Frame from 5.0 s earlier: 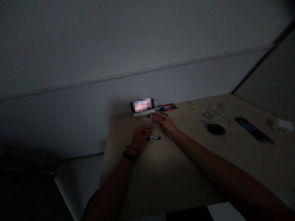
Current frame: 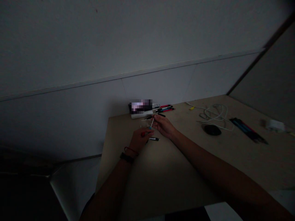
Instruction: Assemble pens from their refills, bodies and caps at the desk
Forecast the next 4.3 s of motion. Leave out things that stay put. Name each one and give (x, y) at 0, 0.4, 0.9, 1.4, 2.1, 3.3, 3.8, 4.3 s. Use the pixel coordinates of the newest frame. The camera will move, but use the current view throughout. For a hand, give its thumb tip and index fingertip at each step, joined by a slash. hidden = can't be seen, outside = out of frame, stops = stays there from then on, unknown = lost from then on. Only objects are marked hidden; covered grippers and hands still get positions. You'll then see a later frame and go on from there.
right hand: (153, 117)/(153, 117) (153, 117)/(152, 117) (153, 116)/(153, 116) (153, 116)/(153, 116) (153, 116)/(153, 116) (153, 117)/(151, 117) (150, 121)/(149, 123) (149, 122)/(148, 124)

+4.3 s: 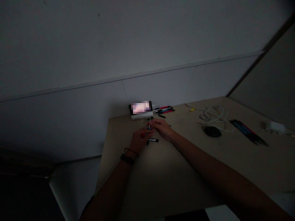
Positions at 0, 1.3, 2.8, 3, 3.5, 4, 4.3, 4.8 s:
blue pen body: (149, 128) (150, 128) (149, 129) (150, 128) (150, 128) (142, 125) stops
white pen refill: (150, 123) (150, 123) (150, 123) (150, 123) (150, 123) (142, 119) stops
left hand: (153, 134)/(154, 133) (153, 134)/(154, 133) (153, 135)/(154, 133) (153, 135)/(154, 133) (152, 134)/(154, 132) (145, 130)/(147, 128) stops
right hand: (150, 123)/(149, 125) (149, 123)/(149, 125) (149, 123)/(148, 125) (150, 123)/(148, 125) (150, 122)/(148, 124) (144, 130)/(148, 130) (142, 132)/(149, 134) (144, 130)/(146, 131)

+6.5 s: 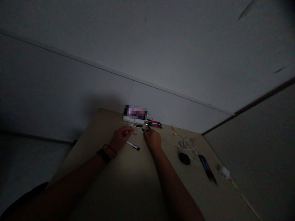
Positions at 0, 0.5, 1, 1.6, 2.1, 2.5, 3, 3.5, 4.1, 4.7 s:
blue pen body: (131, 127) (130, 127) (128, 128) (130, 128) (137, 132) (137, 135) (138, 135) (135, 133) (135, 134) (134, 131)
red pen body: (126, 132) (126, 132) (125, 132) (125, 133) (129, 138) (130, 139) (130, 140) (128, 136) (128, 137) (127, 133)
black pen grip section: (144, 130) (138, 130) (136, 130) (136, 131) (149, 127) (148, 127) (142, 131) (140, 133) (139, 134) (138, 129)
white pen refill: (133, 122) (133, 122) (130, 122) (132, 123) (140, 127) (141, 131) hidden hidden hidden hidden
left hand: (133, 131)/(134, 131) (132, 132)/(134, 131) (132, 132)/(134, 129) (134, 132)/(135, 131) (136, 138)/(139, 139) (134, 140)/(138, 142) (134, 140)/(138, 142) (135, 137)/(136, 135) (135, 137)/(137, 133) (134, 134)/(134, 133)
right hand: (145, 132)/(146, 132) (138, 132)/(137, 131) (138, 131)/(137, 132) (139, 129)/(137, 132) (153, 123)/(149, 127) (154, 123)/(150, 126) (144, 126)/(141, 130) unknown

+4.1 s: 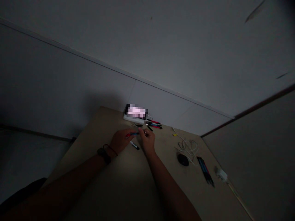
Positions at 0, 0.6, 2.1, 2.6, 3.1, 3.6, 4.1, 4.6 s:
blue pen body: (135, 134) (134, 131) (133, 133) (135, 140) (132, 145) (132, 144) (132, 144) (134, 146)
red pen body: (128, 136) (127, 133) (128, 136) (129, 142) (127, 148) (126, 148) stops
black pen grip section: (139, 134) (138, 128) hidden hidden hidden hidden hidden (140, 146)
left hand: (135, 136)/(137, 133) (134, 133)/(134, 132) (133, 136)/(134, 135) (133, 141)/(135, 141) (129, 149)/(134, 147) (126, 148)/(131, 147) (128, 147)/(131, 141) (129, 147)/(127, 149)
right hand: (139, 129)/(144, 137) (140, 130)/(140, 128) (136, 132)/(136, 131) (139, 134)/(140, 143) (137, 143)/(138, 153) (134, 140)/(133, 148) (140, 141)/(140, 149) (144, 140)/(144, 150)

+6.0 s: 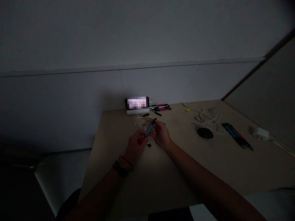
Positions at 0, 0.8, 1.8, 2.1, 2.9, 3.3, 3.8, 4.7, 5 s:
blue pen body: (150, 129) (141, 124) (147, 129) (147, 130) (147, 128) (146, 129) (146, 129) (142, 128) (141, 129)
red pen body: (141, 139) (132, 134) (136, 138) (136, 137) (136, 137) (136, 137) (136, 137) (130, 134) (129, 135)
black pen grip section: (153, 122) (147, 118) (154, 125) (154, 126) (153, 124) (152, 124) (152, 124) (149, 126) (149, 127)
left hand: (149, 137)/(147, 136) (137, 130)/(139, 127) (142, 134)/(145, 130) (143, 134)/(145, 130) (142, 133)/(144, 129) (142, 134)/(144, 130) (143, 134)/(145, 131) (135, 131)/(138, 128) (134, 133)/(138, 130)
right hand: (154, 119)/(149, 123) (152, 121)/(151, 118) (157, 118)/(155, 112) (156, 118)/(153, 114) (156, 119)/(151, 118) (155, 120)/(151, 119) (155, 120)/(156, 121) (153, 121)/(154, 128) (152, 122)/(154, 131)

